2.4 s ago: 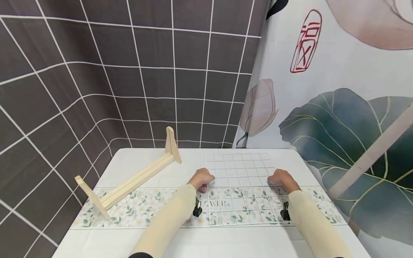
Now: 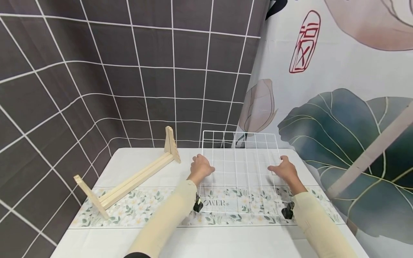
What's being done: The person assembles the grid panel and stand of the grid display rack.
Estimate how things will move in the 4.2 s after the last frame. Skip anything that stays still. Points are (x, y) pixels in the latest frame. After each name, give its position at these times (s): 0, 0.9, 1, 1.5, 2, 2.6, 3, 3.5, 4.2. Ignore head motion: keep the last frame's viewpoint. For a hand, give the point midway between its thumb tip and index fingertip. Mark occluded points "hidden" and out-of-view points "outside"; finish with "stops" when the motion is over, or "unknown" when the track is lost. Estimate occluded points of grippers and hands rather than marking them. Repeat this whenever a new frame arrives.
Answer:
white wire grid panel: (241, 172) (240, 157) (240, 156) (241, 151) (241, 148) (240, 145) (240, 144) (241, 144) (243, 147)
left hand: (210, 166) (206, 148) (206, 147) (204, 140) (202, 136) (199, 134) (199, 133) (200, 133) (203, 136)
right hand: (281, 164) (283, 149) (283, 148) (282, 144) (283, 140) (284, 137) (267, 138) (245, 135) (246, 132)

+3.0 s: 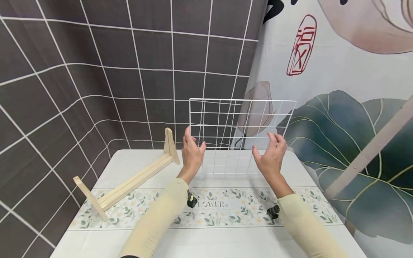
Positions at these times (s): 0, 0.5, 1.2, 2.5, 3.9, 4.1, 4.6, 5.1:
white wire grid panel: (238, 145) (239, 145) (241, 148) (243, 147) (247, 147) stops
left hand: (198, 134) (199, 134) (202, 137) (162, 145) (79, 182) stops
right hand: (265, 139) (244, 136) (244, 133) (246, 133) (250, 133) stops

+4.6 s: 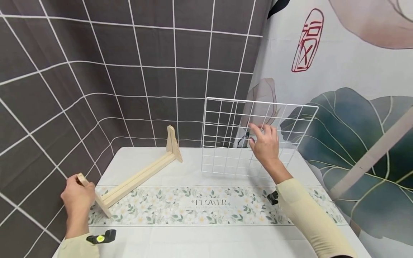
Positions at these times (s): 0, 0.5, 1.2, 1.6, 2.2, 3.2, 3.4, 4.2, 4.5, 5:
white wire grid panel: (251, 145) (252, 144) (251, 144) (251, 144) (250, 144) (247, 145) (246, 145) (247, 145) (245, 137) (243, 116)
wooden rack stand: (139, 178) (140, 178) (152, 178) (162, 175) (181, 171) (207, 169) (212, 170) (226, 171) stops
left hand: (81, 182) (81, 182) (94, 174) (109, 166) (137, 155) (168, 149) (173, 149) (190, 146) stops
right hand: (254, 131) (254, 130) (253, 131) (253, 131) (253, 131) (250, 133) (250, 133) (249, 132) (248, 125) (244, 104)

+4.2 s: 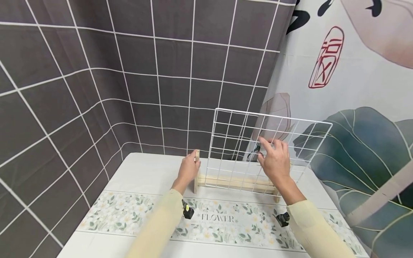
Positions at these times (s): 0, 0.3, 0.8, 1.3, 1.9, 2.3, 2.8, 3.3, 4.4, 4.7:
white wire grid panel: (259, 158) (259, 151) (258, 129) (256, 117) (257, 116) (257, 117) (255, 122) (255, 125) (252, 132) (251, 133)
left hand: (200, 156) (200, 155) (200, 156) (200, 155) (200, 154) (200, 154) (200, 154) (200, 155) (201, 154) (203, 139)
right hand: (263, 146) (262, 138) (260, 117) (258, 103) (258, 100) (258, 102) (256, 107) (256, 111) (253, 118) (253, 119)

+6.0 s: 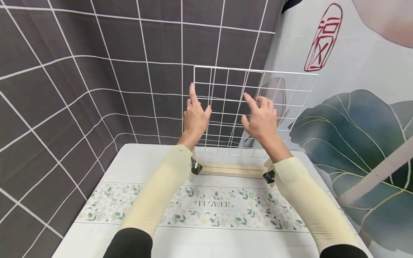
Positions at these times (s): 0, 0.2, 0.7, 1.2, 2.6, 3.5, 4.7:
white wire grid panel: (245, 118) (245, 118) (245, 119) (245, 123) (242, 135) (241, 141) (240, 142)
left hand: (203, 93) (203, 93) (203, 94) (203, 98) (203, 111) (202, 119) (200, 121)
right hand: (249, 103) (266, 97) (303, 95) (302, 98) (296, 112) (292, 120) (286, 126)

